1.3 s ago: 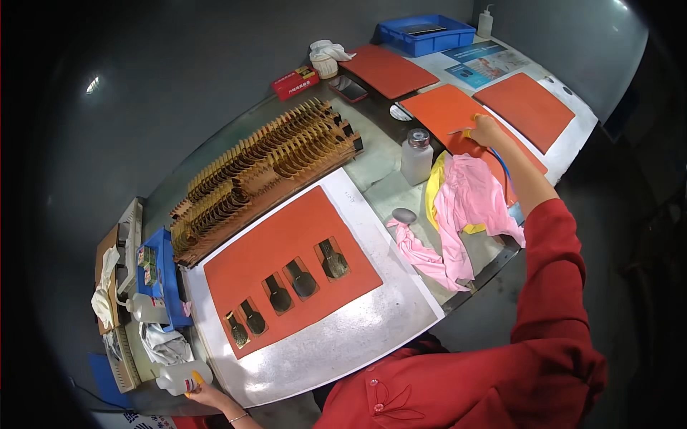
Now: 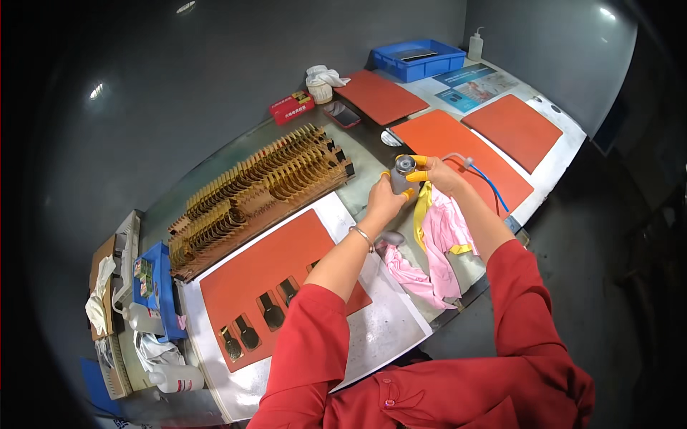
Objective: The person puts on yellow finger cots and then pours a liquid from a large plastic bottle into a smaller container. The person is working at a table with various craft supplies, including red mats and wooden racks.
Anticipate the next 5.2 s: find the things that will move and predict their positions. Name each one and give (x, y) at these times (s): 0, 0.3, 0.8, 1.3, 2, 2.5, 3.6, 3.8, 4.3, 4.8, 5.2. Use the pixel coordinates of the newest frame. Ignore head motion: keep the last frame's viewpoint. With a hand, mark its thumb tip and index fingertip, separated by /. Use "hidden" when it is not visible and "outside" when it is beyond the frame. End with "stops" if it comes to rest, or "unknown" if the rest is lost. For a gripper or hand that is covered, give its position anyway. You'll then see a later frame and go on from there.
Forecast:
small dispenser bottle with metal cap: (403, 176) (402, 176) (403, 177) (403, 176) (400, 176) (401, 176) (418, 157) (405, 169) (397, 181) stops
large white plastic bottle with red label: (177, 379) (177, 379) (177, 379) (177, 379) (177, 379) (177, 379) (177, 379) (177, 379) (177, 379) (168, 389) (141, 394)
translucent squeeze bottle with bent spout: (144, 319) (144, 319) (144, 319) (144, 319) (144, 319) (144, 319) (144, 319) (144, 319) (144, 319) (147, 316) (110, 356)
left hand: (410, 193)/(392, 179) (408, 193)/(392, 180) (407, 194)/(392, 180) (406, 194)/(392, 179) (404, 194)/(389, 181) (406, 194)/(391, 181) (419, 182)/(402, 169) (416, 193)/(401, 172) (208, 427)/(190, 418) (176, 389)/(159, 390) (148, 391)/(138, 396)
right hand: (409, 179)/(400, 163) (406, 179)/(405, 161) (410, 179)/(399, 160) (411, 179)/(400, 159) (409, 191)/(415, 173) (416, 204)/(433, 172) (417, 159)/(419, 147) (425, 151)/(431, 129) (184, 312)/(170, 297) (140, 300)/(137, 288) (103, 342)/(97, 324)

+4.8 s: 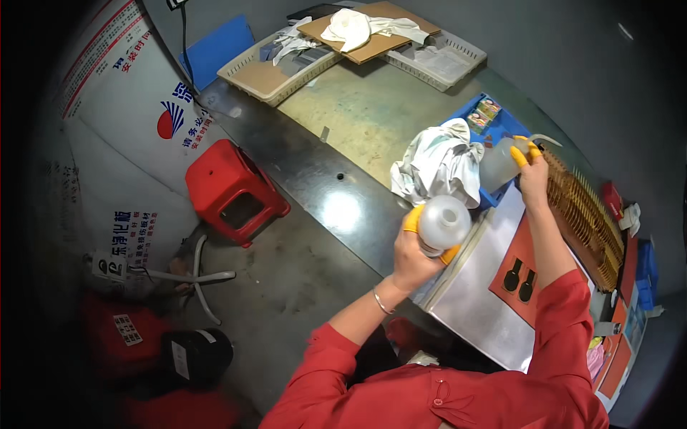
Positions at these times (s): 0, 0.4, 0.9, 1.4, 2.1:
large white plastic bottle with red label: (441, 226) (316, 134) (321, 128) stops
translucent squeeze bottle with bent spout: (502, 163) (510, 152) (370, 145) (352, 180) (365, 176)
left hand: (454, 242)/(422, 205) (334, 146)/(305, 127) (359, 188)/(327, 145) (363, 203)/(369, 162) (372, 205)/(368, 168)
right hand: (516, 151)/(520, 140) (535, 146)/(536, 122) (370, 150)/(370, 132) (356, 170)/(348, 144) (379, 172)/(385, 137)

